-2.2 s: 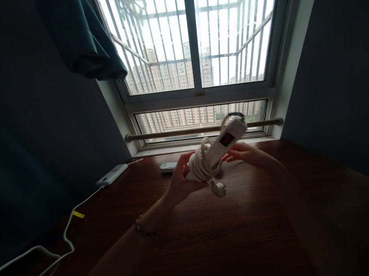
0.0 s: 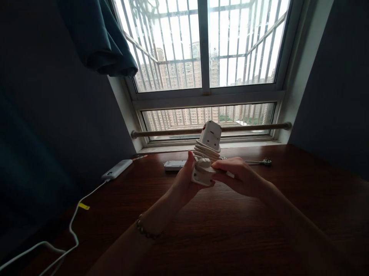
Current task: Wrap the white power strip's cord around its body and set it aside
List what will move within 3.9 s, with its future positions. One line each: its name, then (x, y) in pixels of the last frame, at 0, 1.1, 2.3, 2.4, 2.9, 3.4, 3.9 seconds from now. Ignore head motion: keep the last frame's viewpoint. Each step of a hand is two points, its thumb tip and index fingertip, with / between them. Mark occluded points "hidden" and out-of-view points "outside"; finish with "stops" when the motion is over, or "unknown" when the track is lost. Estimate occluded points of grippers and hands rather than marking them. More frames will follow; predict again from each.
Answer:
white power strip with wrapped cord: (207, 153) (211, 149) (207, 147) (208, 146) (199, 147) (198, 153) (226, 157)
left hand: (192, 152)/(212, 158) (197, 157)/(211, 155) (204, 165)/(209, 156) (204, 164)/(209, 157) (199, 156)/(206, 157) (207, 164)/(212, 161) (227, 204)/(234, 186)
right hand: (213, 178)/(214, 178) (215, 176)/(214, 165) (211, 176)/(223, 170) (211, 178)/(223, 170) (206, 166)/(221, 155) (205, 167)/(201, 172) (235, 182)/(233, 179)

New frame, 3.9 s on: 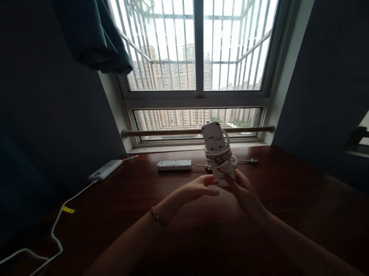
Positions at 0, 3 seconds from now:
white power strip with wrapped cord: (219, 155) (330, 180)
left hand: (220, 196)/(226, 180) (229, 205)/(229, 197)
right hand: (227, 176)/(225, 174) (343, 193)/(350, 191)

